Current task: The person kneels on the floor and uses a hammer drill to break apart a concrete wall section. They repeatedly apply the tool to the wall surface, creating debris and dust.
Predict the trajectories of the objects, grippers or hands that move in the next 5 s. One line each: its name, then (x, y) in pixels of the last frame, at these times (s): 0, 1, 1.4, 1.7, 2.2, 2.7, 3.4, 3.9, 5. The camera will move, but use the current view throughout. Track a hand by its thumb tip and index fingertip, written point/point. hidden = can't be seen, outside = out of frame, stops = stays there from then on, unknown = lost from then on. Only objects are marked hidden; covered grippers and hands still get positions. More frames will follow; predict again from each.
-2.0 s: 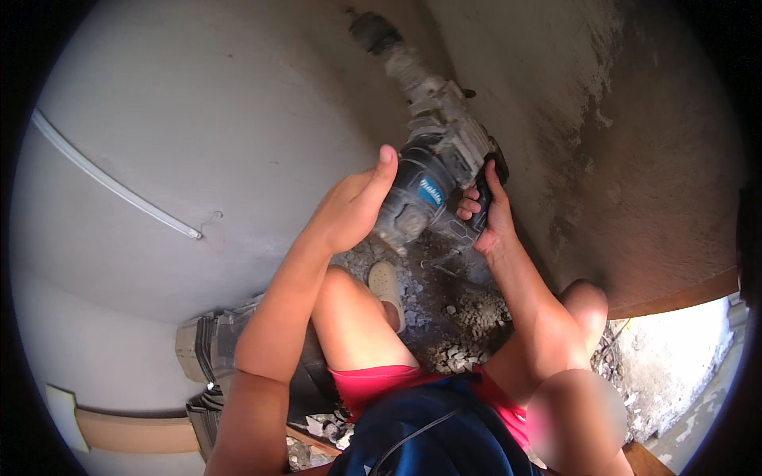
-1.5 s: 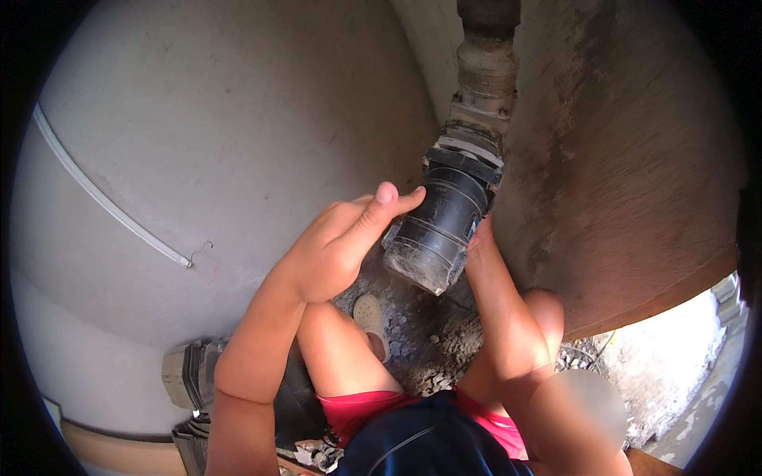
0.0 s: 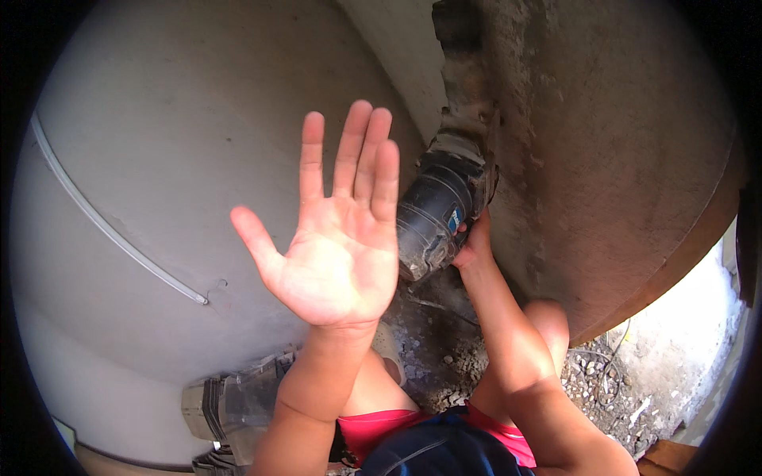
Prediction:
gray Makita hammer drill: (457, 161) (453, 131) (433, 195) (431, 280) (425, 321) (420, 318) (414, 320) stops
left hand: (230, 204)/(318, 116) (495, 171)/(457, 143) (429, 232)/(415, 215) (422, 317)/(420, 307) (418, 330)/(414, 339) (414, 329)/(402, 329) (404, 330)/(397, 325) (409, 330)/(403, 325) (408, 332)/(402, 321)
right hand: (478, 192)/(460, 201) (474, 200)/(467, 206) (463, 218)/(461, 223) (461, 302)/(456, 309) (454, 329)/(452, 331) (446, 329)/(443, 332) (437, 337)/(434, 340) stops

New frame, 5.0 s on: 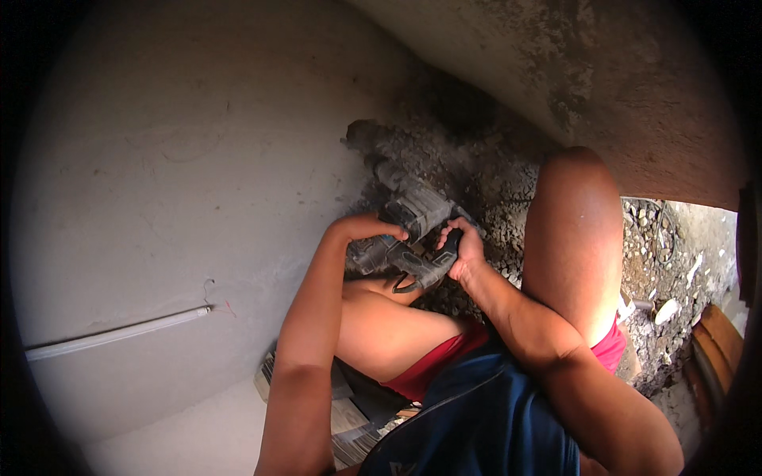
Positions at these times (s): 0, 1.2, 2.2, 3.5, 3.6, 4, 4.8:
gray Makita hammer drill: (412, 217) (408, 214) (418, 217) (413, 212) (412, 213) (409, 211) (409, 196)
left hand: (406, 240)/(396, 220) (403, 235)/(394, 216) (414, 237)/(399, 229) (409, 235)/(400, 228) (409, 236)/(399, 226) (408, 237)/(395, 229) (409, 219)/(402, 218)
right hand: (451, 219)/(450, 224) (446, 216)/(447, 221) (457, 215)/(455, 219) (449, 217)/(449, 220) (448, 217)/(448, 221) (446, 217)/(445, 221) (450, 185)/(449, 187)

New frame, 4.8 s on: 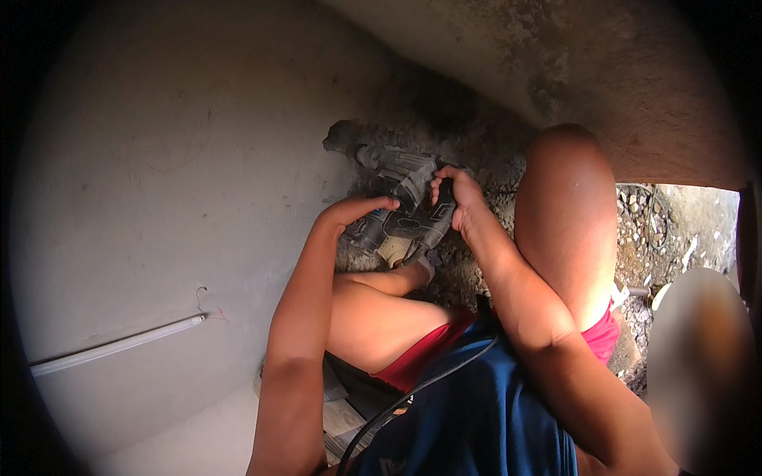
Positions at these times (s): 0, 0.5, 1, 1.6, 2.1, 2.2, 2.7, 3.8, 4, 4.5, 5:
gray Makita hammer drill: (398, 184) (390, 183) (402, 195) (400, 178) (390, 162) (386, 158) (378, 145) (389, 163) (389, 155) (393, 149) (396, 144)
left hand: (398, 206)/(391, 208) (387, 201)/(383, 205) (401, 212)/(391, 212) (394, 200)/(388, 203) (388, 183)/(381, 185) (382, 178)/(377, 183) (371, 166)/(369, 172) (390, 185)/(378, 189) (393, 174)/(384, 182) (398, 161)/(390, 170) (394, 156)/(389, 165)
right hand: (439, 173)/(438, 176) (428, 174)/(426, 177) (443, 191)/(441, 194) (437, 182)/(435, 186) (432, 157)/(428, 161) (427, 150)/(423, 155) (410, 131)/(406, 138) (432, 161)/(429, 166) (433, 148)/(433, 153) (433, 134)/(430, 142) (431, 124)/(426, 132)

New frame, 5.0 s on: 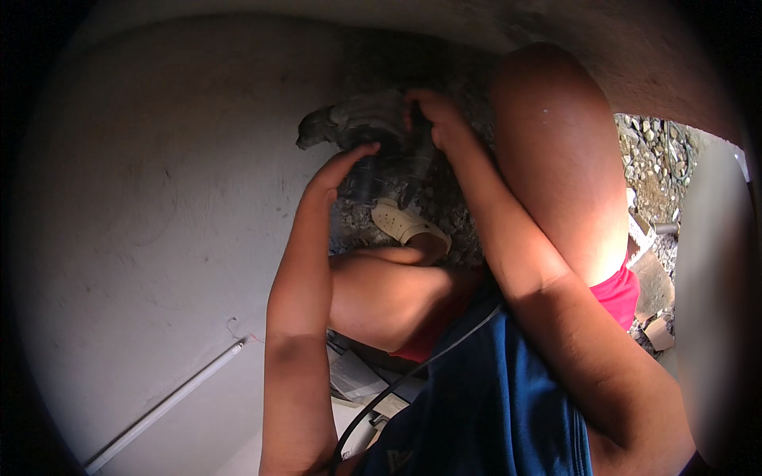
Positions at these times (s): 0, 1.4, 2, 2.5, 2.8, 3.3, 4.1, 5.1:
gray Makita hammer drill: (374, 129) (381, 176) (371, 196) (364, 166) (388, 163) (386, 142) (376, 128) (418, 164)
left hand: (375, 144)/(375, 149) (380, 200)/(369, 202) (368, 218)/(352, 203) (365, 186)/(360, 187) (396, 188)/(382, 182) (396, 167)/(387, 167) (379, 148)/(373, 150) (431, 187)/(412, 186)
right hand: (405, 94)/(402, 105) (425, 161)/(422, 166) (408, 193)/(407, 199) (399, 148)/(396, 154) (429, 142)/(426, 149) (427, 119)/(425, 125) (408, 97)/(405, 109) (453, 147)/(451, 152)

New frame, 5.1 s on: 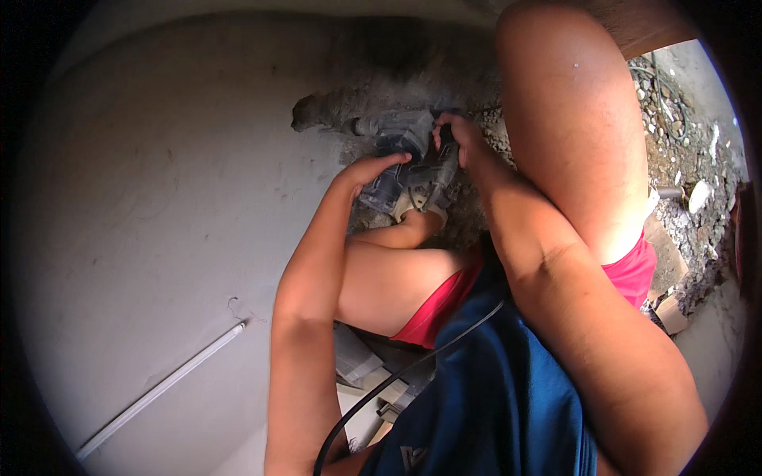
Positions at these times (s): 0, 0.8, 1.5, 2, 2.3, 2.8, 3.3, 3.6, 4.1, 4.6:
gray Makita hammer drill: (401, 138) (374, 126) (374, 130) (380, 131) (393, 130) (383, 124) (393, 123) (388, 124) (397, 109) (391, 119)
left hand: (412, 157)/(399, 161) (379, 154)/(375, 157) (383, 157)/(374, 150) (395, 159)/(378, 151) (406, 160)/(382, 160) (403, 160)/(382, 156) (403, 160)/(387, 155) (402, 160)/(386, 155) (411, 140)/(394, 140) (409, 148)/(392, 150)
right hand: (436, 120)/(434, 124) (403, 102)/(401, 110) (419, 103)/(416, 110) (433, 115)/(433, 120) (440, 121)/(440, 126) (439, 122)/(438, 129) (444, 124)/(445, 130) (444, 125)/(448, 131) (448, 102)/(450, 106) (442, 110)/(444, 116)

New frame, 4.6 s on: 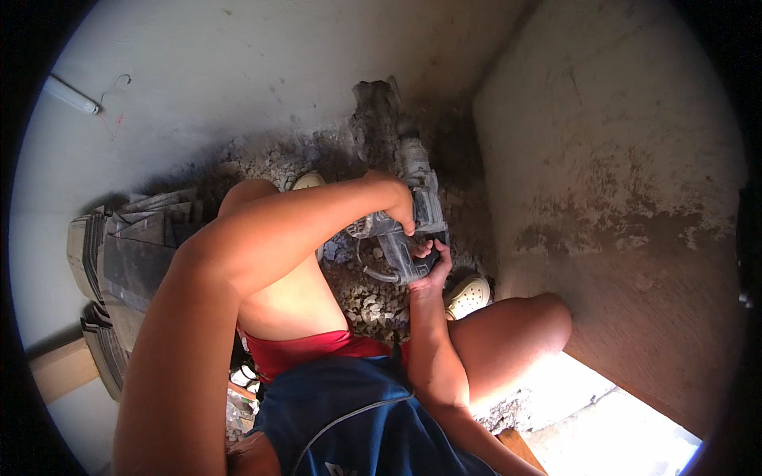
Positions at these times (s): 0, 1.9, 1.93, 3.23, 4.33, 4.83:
left hand: (411, 236)/(388, 209) (419, 239)/(395, 210) (419, 240)/(395, 211) (412, 238)/(387, 209) (397, 235)/(384, 206) (392, 233)/(381, 205)
right hand: (438, 239)/(434, 243) (457, 236)/(454, 241) (458, 237)/(455, 242) (444, 238)/(441, 242) (421, 243)/(417, 249) (413, 243)/(410, 247)

